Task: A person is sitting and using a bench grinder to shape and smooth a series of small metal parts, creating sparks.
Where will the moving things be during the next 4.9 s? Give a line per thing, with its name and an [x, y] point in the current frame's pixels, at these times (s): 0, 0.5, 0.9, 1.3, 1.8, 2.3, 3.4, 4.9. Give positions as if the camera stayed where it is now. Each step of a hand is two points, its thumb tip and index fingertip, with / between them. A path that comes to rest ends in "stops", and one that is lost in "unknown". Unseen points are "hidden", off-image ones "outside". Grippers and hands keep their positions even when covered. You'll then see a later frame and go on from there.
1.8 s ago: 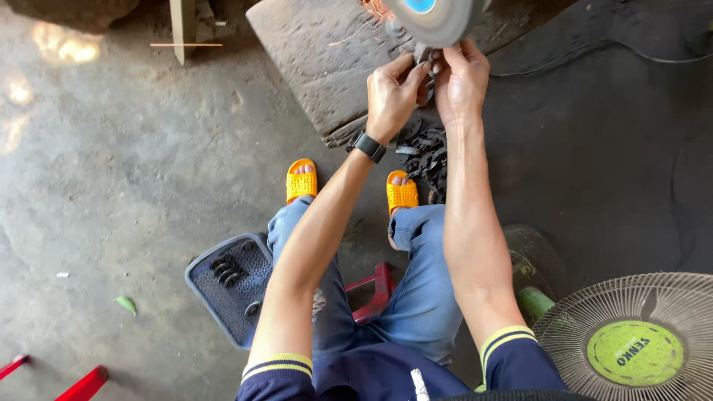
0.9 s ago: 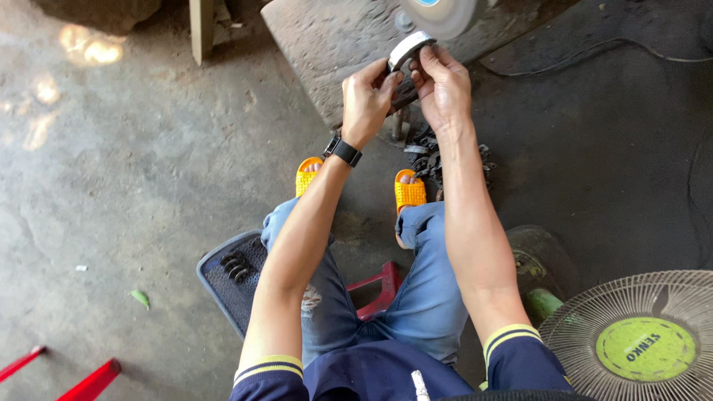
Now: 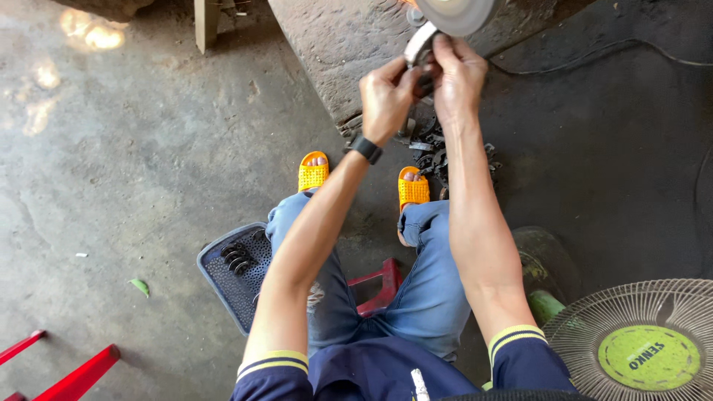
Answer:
curved metal brake shoe: [419, 43] [416, 39] [409, 33] [413, 33] [396, 41] [414, 34] [395, 44] [454, 47]
left hand: [417, 68]/[422, 57] [403, 63]/[392, 76] [401, 57]/[395, 66] [404, 55]/[397, 61] [379, 63]/[379, 60] [402, 57]/[396, 63] [380, 67]/[367, 74] [437, 50]/[424, 70]
right hand: [435, 38]/[431, 35] [428, 45]/[426, 37] [428, 37]/[422, 34] [432, 37]/[425, 36] [407, 49]/[401, 41] [431, 39]/[422, 36] [406, 52]/[401, 44] [467, 62]/[459, 63]

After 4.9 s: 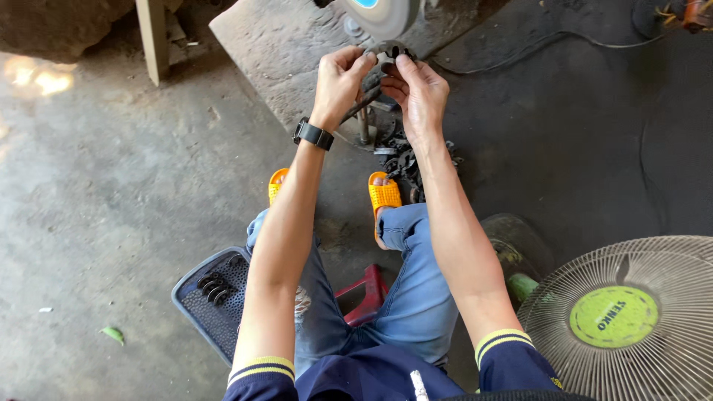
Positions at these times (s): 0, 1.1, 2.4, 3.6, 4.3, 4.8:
curved metal brake shoe: [388, 50] [358, 59] [344, 98] [371, 67] [348, 45] [347, 43]
left hand: [373, 54]/[364, 74] [344, 83]/[341, 72] [343, 132]/[335, 109] [351, 100]/[356, 93] [341, 67]/[330, 80] [344, 59]/[339, 65]
right hand: [401, 62]/[395, 64] [373, 66]/[369, 57] [356, 91]/[350, 95] [384, 71]/[378, 69] [364, 48]/[358, 48] [369, 45]/[364, 47]

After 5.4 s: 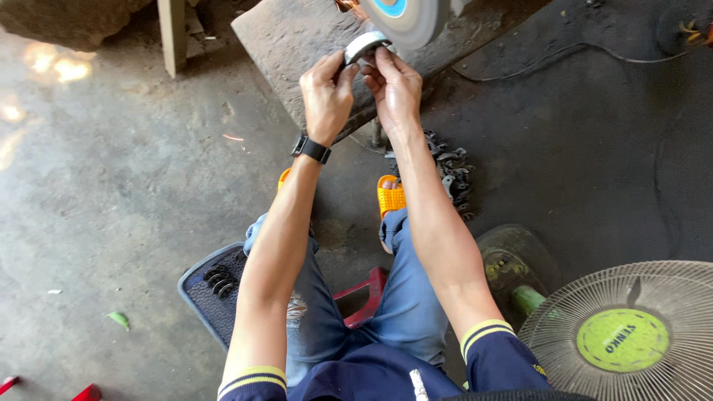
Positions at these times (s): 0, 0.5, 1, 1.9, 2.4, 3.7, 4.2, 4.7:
curved metal brake shoe: [365, 45] [376, 52] [371, 47] [374, 62] [385, 47] [249, 314] [262, 301] [252, 300]
left hand: [353, 67]/[347, 75] [367, 76]/[354, 90] [361, 72]/[347, 85] [362, 85]/[359, 69] [381, 56]/[382, 48] [279, 303]/[275, 305] [288, 290]/[289, 292] [266, 344]/[284, 348]
right hand: [378, 51]/[372, 51] [391, 53]/[383, 57] [384, 50]/[374, 50] [386, 68]/[380, 62] [407, 53]/[402, 53] unknown

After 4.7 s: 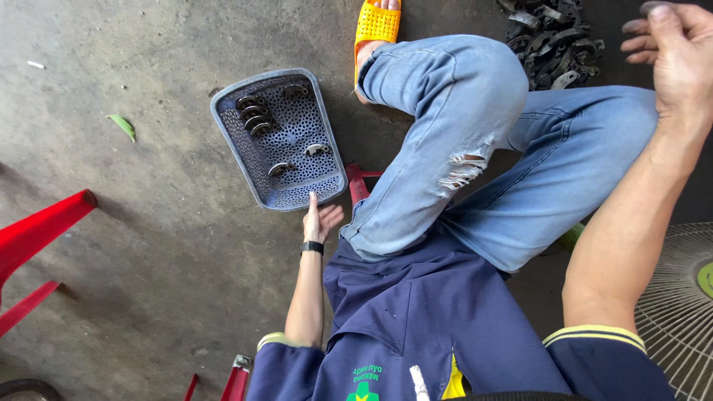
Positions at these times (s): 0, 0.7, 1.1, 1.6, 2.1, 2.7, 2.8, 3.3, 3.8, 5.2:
curved metal brake shoe: hidden hidden hidden hidden [545, 128] [633, 112] [688, 64] outside outside outside
blue perforated plastic basket: [280, 139] [279, 127] [276, 97] [265, 99] [339, 125] [264, 110] stops
left hand: [312, 192]/[322, 204] [317, 185]/[316, 184] [313, 159]/[313, 162] [306, 163]/[303, 163] [316, 164]/[308, 162] [343, 5]/[344, 23] outside outside outside outside

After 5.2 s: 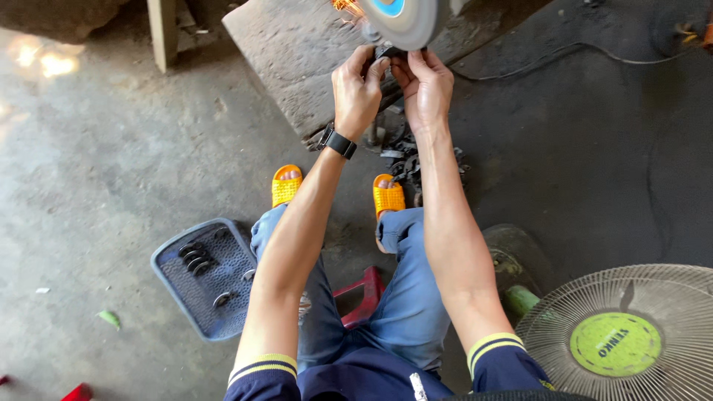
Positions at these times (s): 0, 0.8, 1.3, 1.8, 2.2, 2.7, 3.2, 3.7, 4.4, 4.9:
curved metal brake shoe: [389, 51] [396, 52] [393, 54] [395, 56] [396, 53] [366, 55] [378, 55] [379, 50] [394, 53] [364, 53]
left hand: [384, 60]/[382, 57] [394, 58]/[393, 49] [395, 59]/[391, 57] [396, 61]/[393, 59] [394, 62]/[393, 58] [354, 80]/[352, 67] [375, 76]/[360, 90] [375, 68]/[369, 74] [393, 55]/[392, 50] [353, 78]/[351, 72]
right hand: [410, 50]/[406, 43] [422, 44]/[417, 36] [420, 47]/[415, 40] [422, 45]/[418, 33] [419, 43]/[412, 38] [379, 61]/[372, 52] [394, 50]/[390, 55] [398, 47]/[394, 43] [416, 42]/[414, 32] [376, 57]/[373, 50]

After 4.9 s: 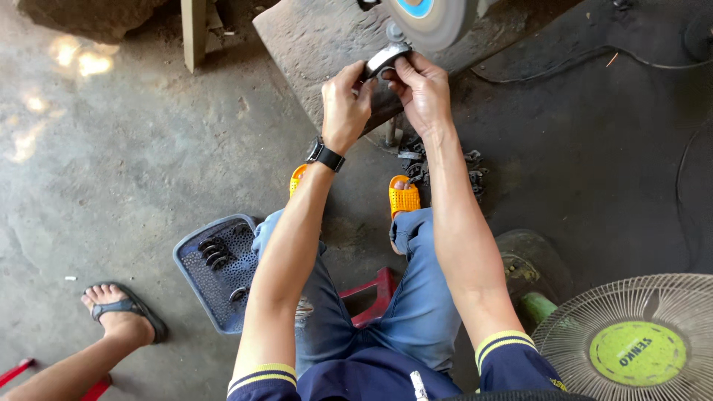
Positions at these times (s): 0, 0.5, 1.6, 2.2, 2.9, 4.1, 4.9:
curved metal brake shoe: [385, 57] [397, 57] [382, 61] [393, 52] [401, 51] [393, 51] [397, 48]
left hand: [374, 81]/[373, 75] [391, 84]/[381, 94] [367, 84]/[366, 85] [383, 76]/[369, 86] [391, 66]/[391, 61] [383, 72]/[370, 82] [388, 65]/[387, 65]
right hand: [397, 61]/[394, 54] [407, 54]/[406, 69] [391, 66]/[390, 61] [406, 54]/[401, 50] [419, 54]/[412, 50] [407, 52]/[401, 51] [414, 50]/[409, 49]

